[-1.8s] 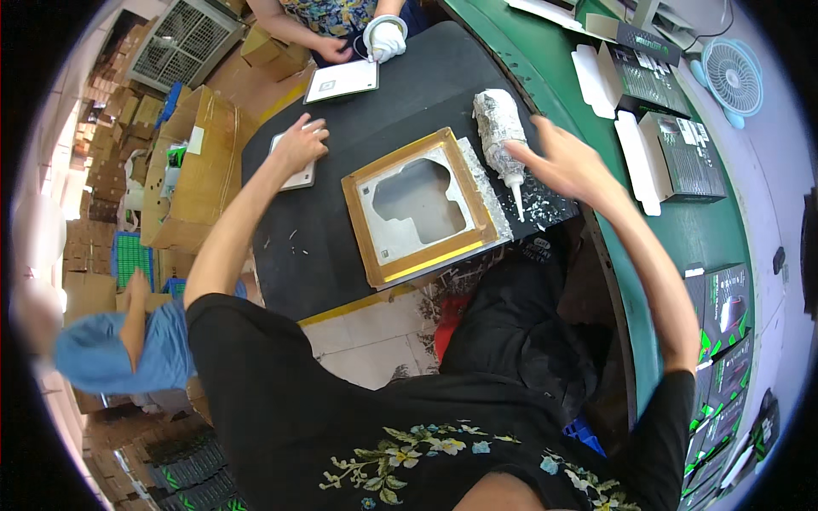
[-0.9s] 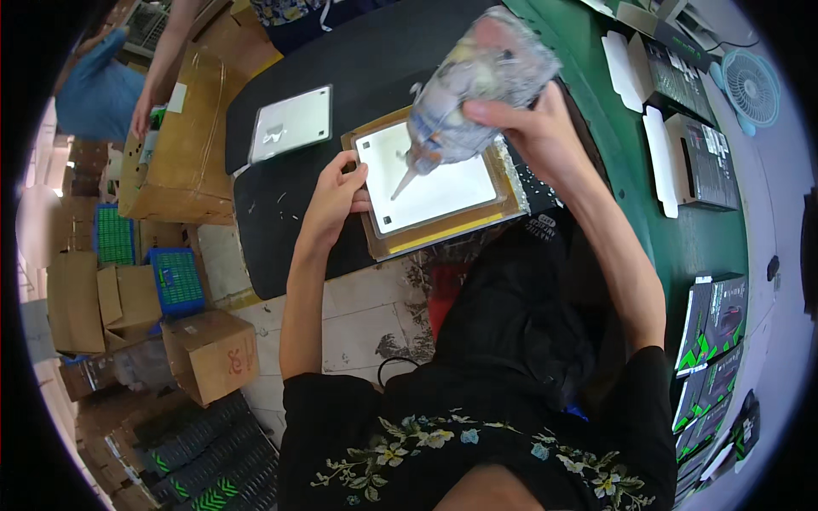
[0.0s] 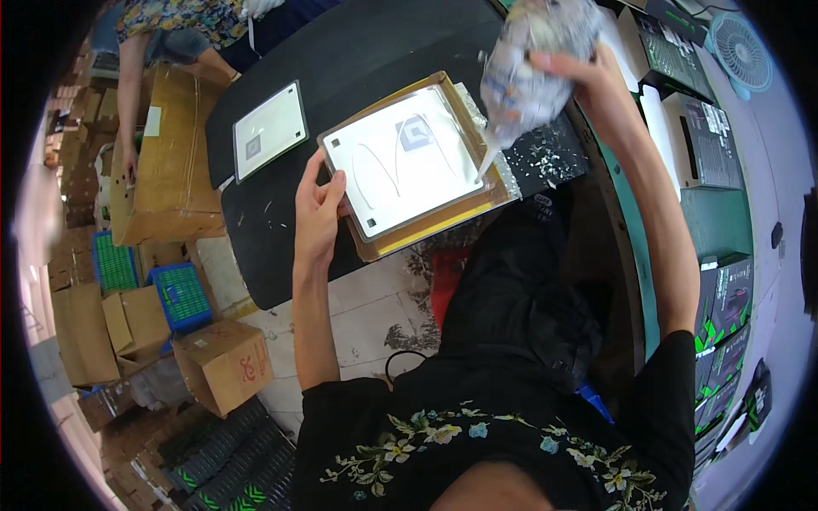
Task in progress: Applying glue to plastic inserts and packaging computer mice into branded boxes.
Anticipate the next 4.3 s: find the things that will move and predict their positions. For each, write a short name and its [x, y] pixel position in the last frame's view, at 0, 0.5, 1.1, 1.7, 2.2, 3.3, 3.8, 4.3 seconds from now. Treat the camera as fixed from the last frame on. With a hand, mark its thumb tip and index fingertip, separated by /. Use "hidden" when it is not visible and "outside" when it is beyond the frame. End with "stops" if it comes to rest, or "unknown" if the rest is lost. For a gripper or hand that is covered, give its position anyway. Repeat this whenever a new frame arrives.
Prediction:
tape-wrapped glue bottle: [534, 66] [520, 83] [505, 89] [505, 89] [505, 89] [505, 89] [532, 81] [481, 79]
white-backed plastic mouse insert: [403, 164] [539, 229] [653, 170] [684, 193] [705, 211] hidden hidden hidden
white-backed plastic mouse insert: [270, 132] [270, 132] [270, 132] [270, 132] [270, 132] [263, 142] [286, 99] [410, 173]
black and green mouse box: [703, 141] [703, 141] [707, 180] [719, 205] [699, 233] [732, 290] stops
left hand: [342, 174]/[336, 149] [475, 231]/[453, 180] [626, 156]/[614, 124] [701, 199]/[701, 169] [686, 258]/[716, 236] [327, 119]/[347, 106] [212, 139]/[224, 112] [350, 183]/[350, 177]
right hand: [536, 60]/[523, 43] [521, 57]/[539, 49] [733, 184]/[733, 172] [752, 199]/[740, 182] [774, 235]/[743, 238] [672, 158]/[673, 130] [517, 69]/[522, 77] [482, 90]/[468, 45]

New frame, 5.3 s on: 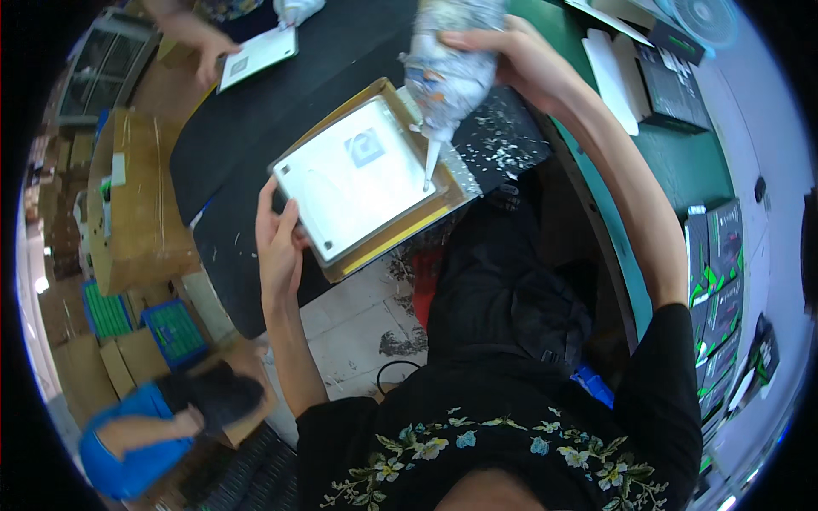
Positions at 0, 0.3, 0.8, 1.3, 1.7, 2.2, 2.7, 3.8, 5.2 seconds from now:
tape-wrapped glue bottle: [454, 61] [440, 87] [447, 83] [447, 83] [447, 83] [447, 83] [447, 83] [447, 83] [551, 26]
white-backed plastic mouse insert: [355, 179] [324, 214] [649, 172] [626, 187] [643, 178] [680, 183] hidden hidden hidden
white-backed plastic mouse insert: [258, 57] [258, 57] [258, 57] [258, 57] [258, 57] [258, 57] [258, 57] [258, 57] [190, 184]
black and green mouse box: [667, 87] [667, 87] [658, 95] [663, 140] [663, 149] [666, 152] [662, 156] [659, 198] [707, 252]
left hand: [292, 197]/[286, 175] [291, 257]/[270, 216] [578, 148]/[560, 106] [574, 170]/[555, 131] [593, 148]/[577, 115] [650, 153]/[646, 129] [659, 159]/[658, 137] [676, 199]/[683, 170] [140, 183]/[134, 159]
right hand: [446, 42]/[439, 43] [417, 85]/[442, 63] [688, 97]/[697, 93] [708, 122]/[695, 126] [711, 126]/[696, 137] [710, 129]/[692, 125] [703, 134]/[688, 134] [642, 157]/[646, 142] [569, 20]/[526, 11]

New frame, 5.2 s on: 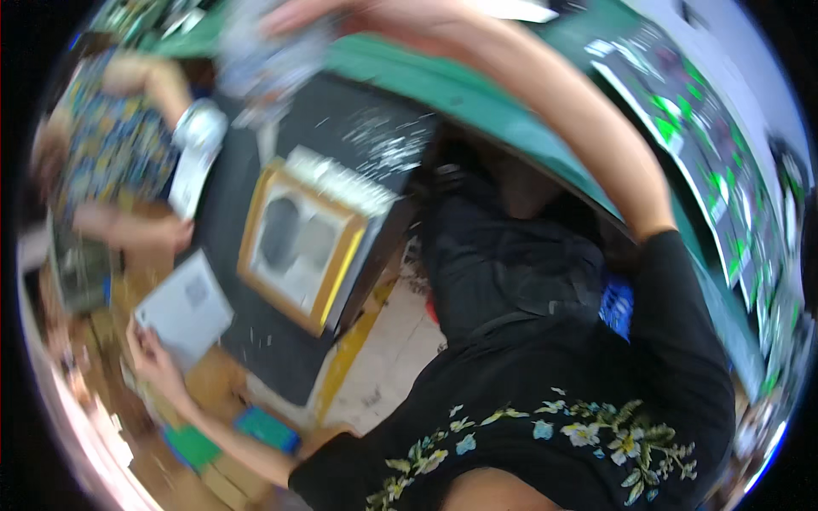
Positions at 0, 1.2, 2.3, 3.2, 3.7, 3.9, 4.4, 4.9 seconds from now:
tape-wrapped glue bottle: [272, 49] [257, 129] [319, 112] stops
white-backed plastic mouse insert: [185, 310] [272, 260] [510, 94] [545, 47] hidden hidden hidden hidden
black and green mouse box: outside outside [562, 16] [577, 22] [620, 62] [615, 68] [605, 85] [642, 67]
left hand: [147, 329]/[134, 314] [259, 279]/[261, 271] [422, 130]/[403, 106] [530, 36]/[519, 23] [566, 103]/[560, 69] [577, 87]/[577, 53] [585, 116]/[596, 89] [575, 257]/[595, 227]
right hand: [269, 35]/[259, 52] [245, 134]/[238, 103] outside outside outside outside/[588, 9] [517, 49]/[520, 28] [581, 36]/[590, 23]

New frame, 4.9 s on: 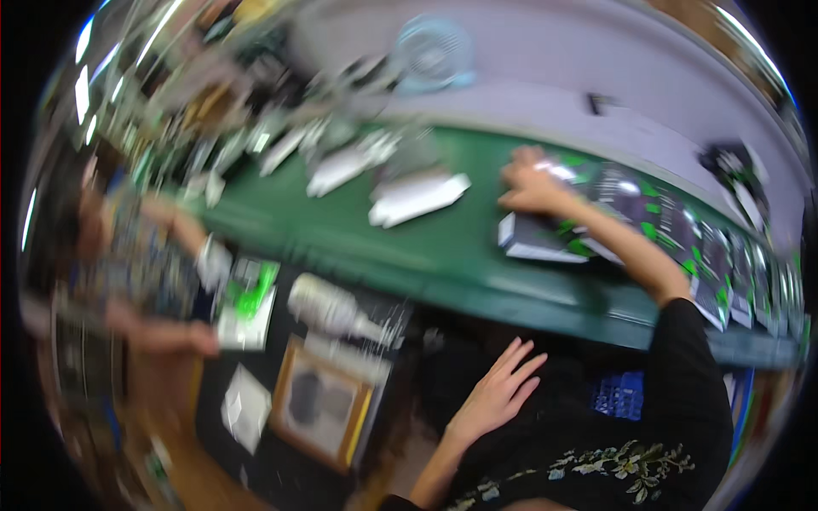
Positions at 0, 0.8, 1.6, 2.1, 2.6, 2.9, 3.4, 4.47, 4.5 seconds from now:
tape-wrapped glue bottle: [326, 307] [326, 307] [286, 295] [260, 356] [294, 336] [302, 286] [317, 315] stops
white-backed plastic mouse insert: [247, 409] [245, 416] [318, 419] [319, 411] [316, 410] [302, 422] [441, 362] hidden hidden
black and green mouse box: [550, 211] [573, 200] stops
black and green mouse box: [412, 160] [412, 160] [412, 160] [412, 160] [412, 160] [412, 160] [412, 160] [487, 194] [488, 198]
left hand: [533, 381]/[542, 354] [266, 399]/[266, 391] [286, 438]/[292, 436] [288, 430]/[290, 425] [290, 434]/[284, 422] [281, 459]/[263, 449] [395, 398]/[374, 373] [478, 217]/[468, 200] [477, 219]/[467, 201]
right hand: [505, 201]/[510, 183] [375, 234]/[385, 201] [272, 279]/[267, 286] [261, 366]/[249, 345] [295, 346]/[279, 319] [289, 286]/[301, 291] [323, 241]/[329, 224] [497, 153]/[498, 153] [495, 157]/[496, 153]

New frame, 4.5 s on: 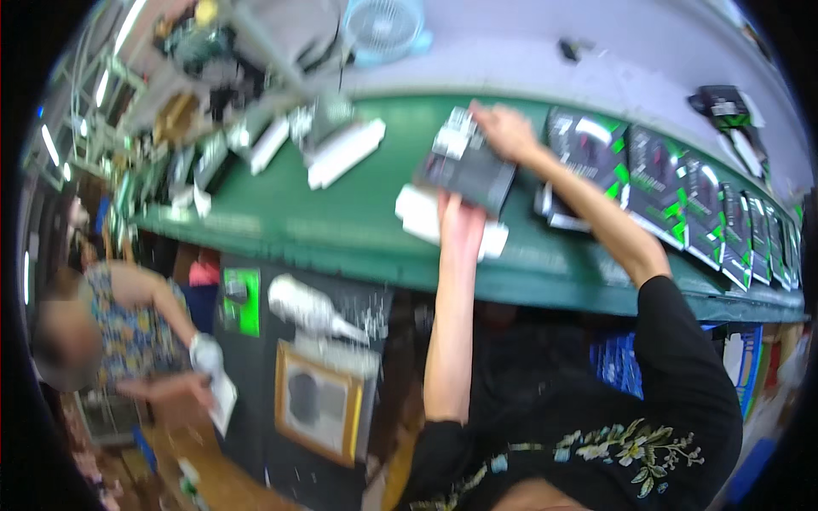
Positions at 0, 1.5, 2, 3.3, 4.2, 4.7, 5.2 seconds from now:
black and green mouse box: [469, 162] [519, 173] [567, 199] stops
black and green mouse box: hidden hidden [704, 394] [707, 391] [753, 221] [490, 86] [462, 107]
left hand: [458, 186]/[446, 167] [508, 263]/[501, 241] [499, 280]/[503, 258] [568, 279]/[570, 247] [542, 246]/[520, 214] [475, 406]/[468, 390] [278, 444]/[274, 427]
right hand: [473, 116]/[475, 112] [462, 179]/[466, 155] [692, 369]/[707, 362] [713, 405]/[710, 399] [761, 261]/[779, 244] [532, 66]/[534, 67] [502, 98]/[494, 71]

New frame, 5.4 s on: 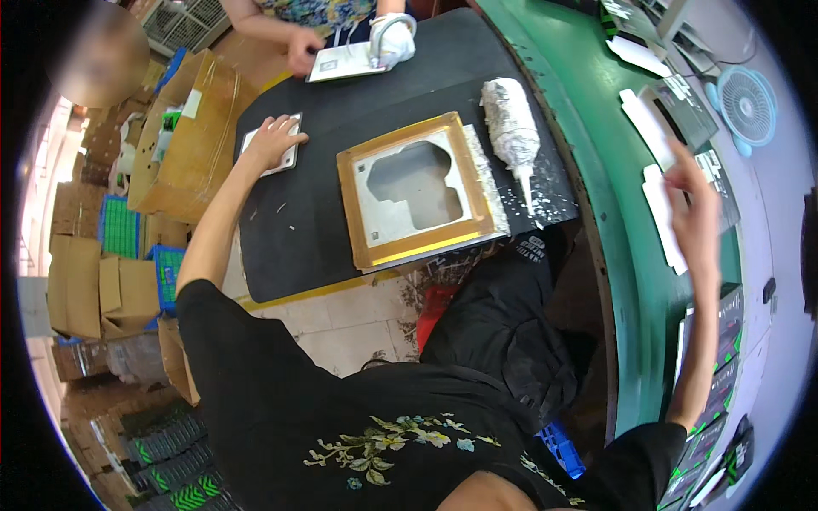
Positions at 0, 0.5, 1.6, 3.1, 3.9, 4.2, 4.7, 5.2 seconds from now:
tape-wrapped glue bottle: [510, 125] [521, 123] [436, 88] [531, 131] stops
white-backed plastic mouse insert: [271, 147] [256, 137] [418, 184] [646, 285] hidden hidden [712, 301] hidden
black and green mouse box: [713, 192] [713, 192] [713, 192] [718, 248] [728, 272] [741, 299] [711, 318] [711, 334]
left hand: [283, 143]/[298, 136] [223, 140]/[218, 133] [364, 173]/[370, 172] [617, 267]/[616, 233] [701, 264]/[705, 250] [702, 310]/[717, 296] [682, 340]/[710, 329] [650, 378]/[657, 363]
right hand: [668, 191]/[668, 142] [518, 126]/[549, 115] [420, 106]/[425, 80] [731, 234]/[734, 227] [750, 275]/[733, 263] [781, 306]/[755, 279] [749, 323]/[743, 310] [701, 288]/[707, 280]

